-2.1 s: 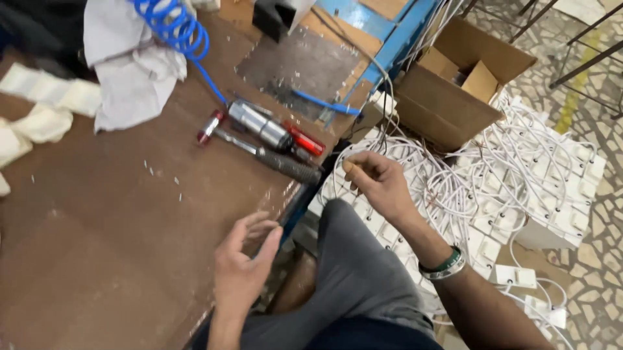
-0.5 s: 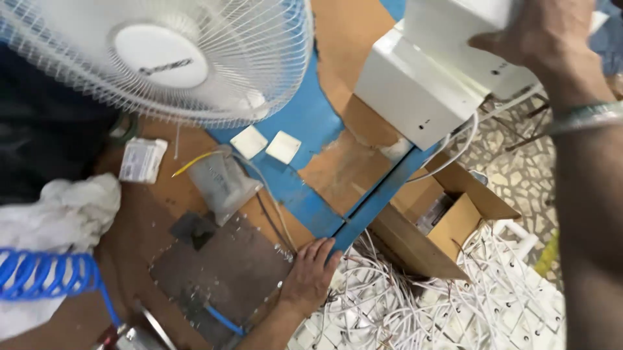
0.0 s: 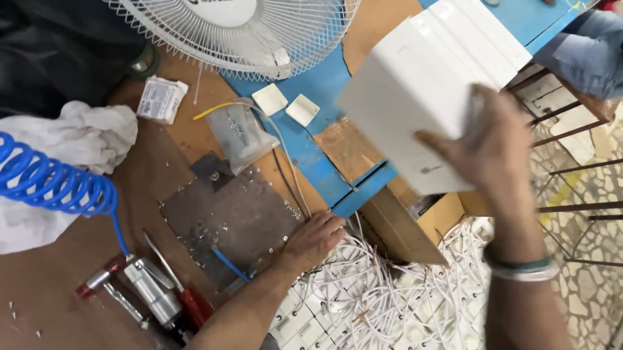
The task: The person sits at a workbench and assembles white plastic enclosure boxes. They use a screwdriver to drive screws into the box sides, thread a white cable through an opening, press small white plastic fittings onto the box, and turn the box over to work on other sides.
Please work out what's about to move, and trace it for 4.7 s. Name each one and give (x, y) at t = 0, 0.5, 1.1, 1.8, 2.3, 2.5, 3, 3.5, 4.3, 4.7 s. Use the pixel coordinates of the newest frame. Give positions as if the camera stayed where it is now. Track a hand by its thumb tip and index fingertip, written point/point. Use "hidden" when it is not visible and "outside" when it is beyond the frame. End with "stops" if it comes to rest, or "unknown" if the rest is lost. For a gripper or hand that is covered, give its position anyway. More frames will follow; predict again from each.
white enclosure box: (414, 122) (327, 163) (346, 148) stops
white enclosure box: (430, 44) (430, 44) (430, 44) (423, 71) (377, 110) (382, 119) (391, 101) stops
white enclosure box: (462, 41) (462, 41) (462, 41) (462, 41) (462, 41) (462, 41) (457, 55) (447, 65) (407, 85) (418, 73)
white enclosure box: (490, 31) (490, 31) (490, 31) (490, 31) (490, 31) (490, 31) (490, 31) (490, 31) (490, 31) (459, 34)
right hand: (419, 138)/(473, 90) (334, 177)/(368, 139) (408, 91)/(439, 64) (405, 93)/(437, 71) (361, 142)/(384, 123) (366, 136)/(388, 119) (446, 63)/(484, 31) (437, 87)/(468, 62) (402, 95)/(409, 85) (469, 54)/(510, 12)

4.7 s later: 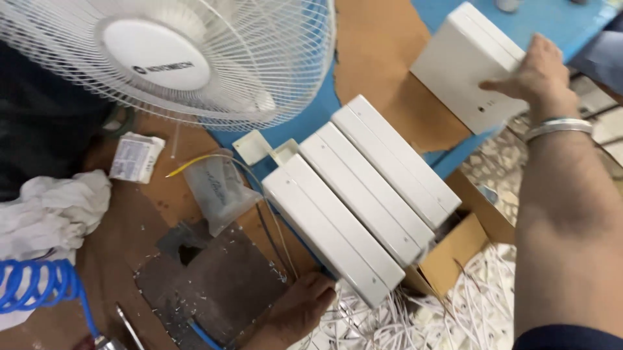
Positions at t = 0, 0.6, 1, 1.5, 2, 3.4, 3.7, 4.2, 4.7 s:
white enclosure box: (469, 68) (486, 92) (564, 295) outside outside outside outside outside outside
left hand: (324, 304)/(331, 295) (330, 306)/(332, 297) (330, 299)/(337, 293) outside outside outside outside outside outside
right hand: (481, 87)/(530, 39) (479, 125)/(524, 109) (564, 320)/(614, 318) outside outside outside outside outside outside

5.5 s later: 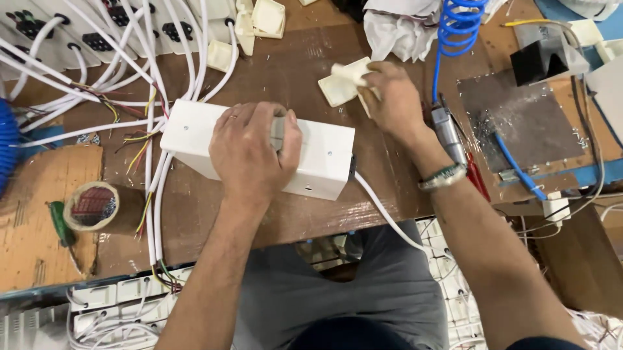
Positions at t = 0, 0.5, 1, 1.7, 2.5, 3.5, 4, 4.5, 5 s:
small cream plastic cap: (368, 97) (405, 171) (395, 173) (374, 170) (397, 203) (348, 274) (326, 274) (339, 266) (329, 270)
small cream plastic cap: (352, 72) (369, 75) stops
small cream plastic cap: (372, 87) (384, 102) stops
red-handled screwdriver: (469, 156) (469, 156) (469, 156) (469, 156) (469, 156) (496, 209) (416, 147) (415, 160) (415, 160)
left hand: (291, 116)/(280, 116) (362, 156)/(348, 131) (386, 209)/(387, 142) (361, 197)/(386, 135) (382, 235)/(397, 176) (331, 275)/(350, 242) (315, 274)/(329, 244) (327, 263)/(338, 239) (317, 267)/(329, 241)
right hand: (362, 89)/(363, 80) (432, 172)/(417, 161) (431, 185)/(404, 166) (369, 202)/(392, 157) (413, 209)/(418, 170) (487, 213)/(481, 198) (400, 149)/(408, 133) (386, 132)/(381, 114) (345, 133)/(338, 125)

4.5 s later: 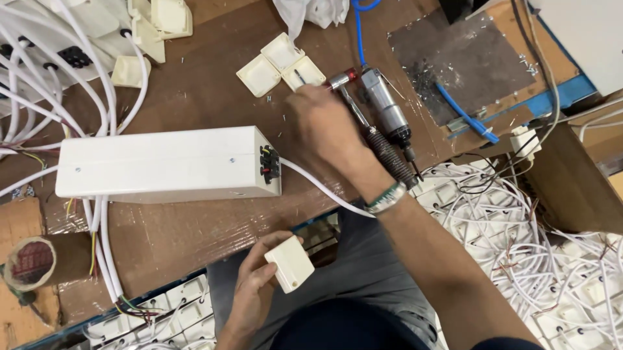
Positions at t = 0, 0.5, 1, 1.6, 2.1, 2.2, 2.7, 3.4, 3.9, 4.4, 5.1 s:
small cream plastic cap: (289, 263) (281, 270) (280, 277) (282, 279) (308, 271) (310, 271) (294, 271) (298, 275) (276, 263) (275, 262) (269, 259)
red-handled screwdriver: (303, 80) (303, 80) (303, 80) (303, 80) (303, 80) (303, 80) (303, 80) (331, 131) (352, 271) (337, 269) (342, 273)
small metal screw: hidden hidden hidden hidden (305, 237) (307, 236) (299, 242) (302, 242) (277, 234) (275, 231) (276, 228)
left hand: (272, 265)/(286, 235) (264, 271)/(278, 240) (264, 279)/(279, 246) (264, 280)/(281, 246) (302, 242)/(312, 239) (303, 242)/(313, 238) (295, 244)/(300, 237) (294, 245)/(302, 244) (263, 237)/(270, 231) stops
right hand: (306, 113)/(293, 97) (267, 126)/(258, 120) (306, 160)/(296, 154) (297, 136)/(291, 131) (314, 244)/(310, 238) (315, 244)/(311, 238) (304, 251)/(303, 241) (355, 139)/(358, 115) (393, 255)/(383, 237) (384, 256)/(374, 237) (381, 255)/(371, 233)

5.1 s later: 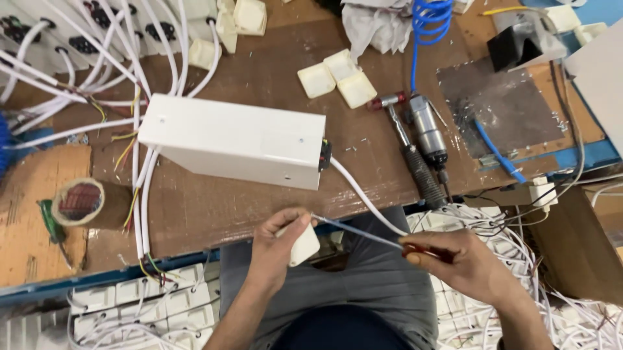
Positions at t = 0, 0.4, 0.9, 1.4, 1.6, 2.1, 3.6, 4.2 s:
small cream plastic cap: (301, 243) (296, 245) (296, 242) (305, 241) (328, 236) (349, 199) (332, 148) (333, 150)
red-handled screwdriver: (397, 246) (401, 255) (392, 250) (395, 234) (388, 208) (391, 172) (422, 169) (435, 160)
small metal screw: (313, 216) (316, 226) (317, 219) (345, 164) (359, 137) (401, 56) (340, 118) (342, 137)
left hand: (303, 219)/(307, 216) (311, 229)/(312, 229) (305, 221)/(308, 220) (281, 201)/(311, 197) (288, 204)/(323, 194) (346, 195)/(341, 169) (316, 170)/(322, 127) (317, 173)/(323, 130)
right hand: (408, 258)/(401, 239) (417, 260)/(406, 263) (403, 268)/(400, 253) (389, 270)/(401, 260) (352, 269)/(369, 229) (340, 229)/(360, 183) (428, 197)/(435, 178) (454, 182)/(449, 156)

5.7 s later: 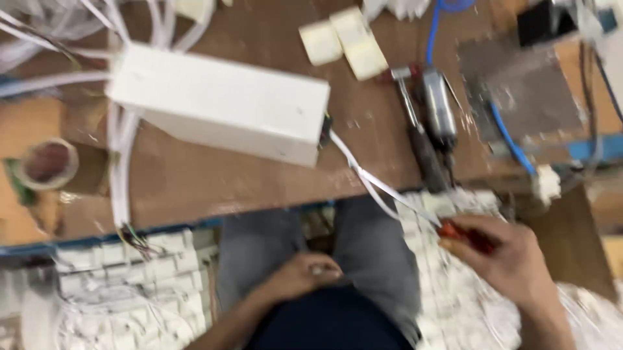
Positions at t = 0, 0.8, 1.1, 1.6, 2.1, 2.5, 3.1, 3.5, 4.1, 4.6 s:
white enclosure box: (220, 103) (220, 103) (220, 103) (220, 103) (220, 103) (220, 103) (220, 103) (237, 92) (231, 87) (232, 87)
small cream plastic cap: (319, 269) (320, 208) (330, 206) (330, 204) (349, 200) (352, 182) (355, 148) (353, 118) stops
red-handled screwdriver: (431, 221) (406, 226) (399, 233) (402, 227) (390, 177) (397, 154) (401, 118) (426, 121) (469, 143) (458, 133)
small metal screw: hidden (328, 177) (323, 169) (331, 156) (372, 64) (396, 21) outside (392, 34) (362, 105) (358, 106)
left hand: (334, 268)/(334, 265) (316, 171)/(330, 170) (314, 165)/(327, 163) (310, 162)/(337, 153) (327, 132)/(378, 159) (332, 125)/(368, 147) (346, 183)/(360, 119) (336, 146)/(354, 94) (334, 145)/(352, 94) (340, 139)/(350, 99)
right hand: (446, 240)/(453, 218) (422, 250)/(426, 228) (419, 249)/(409, 242) (419, 248)/(412, 244) (348, 235)/(375, 184) (350, 212)/(377, 172) (349, 181)/(371, 135) (400, 166)/(418, 143) (491, 168)/(495, 141) (478, 154)/(481, 125)

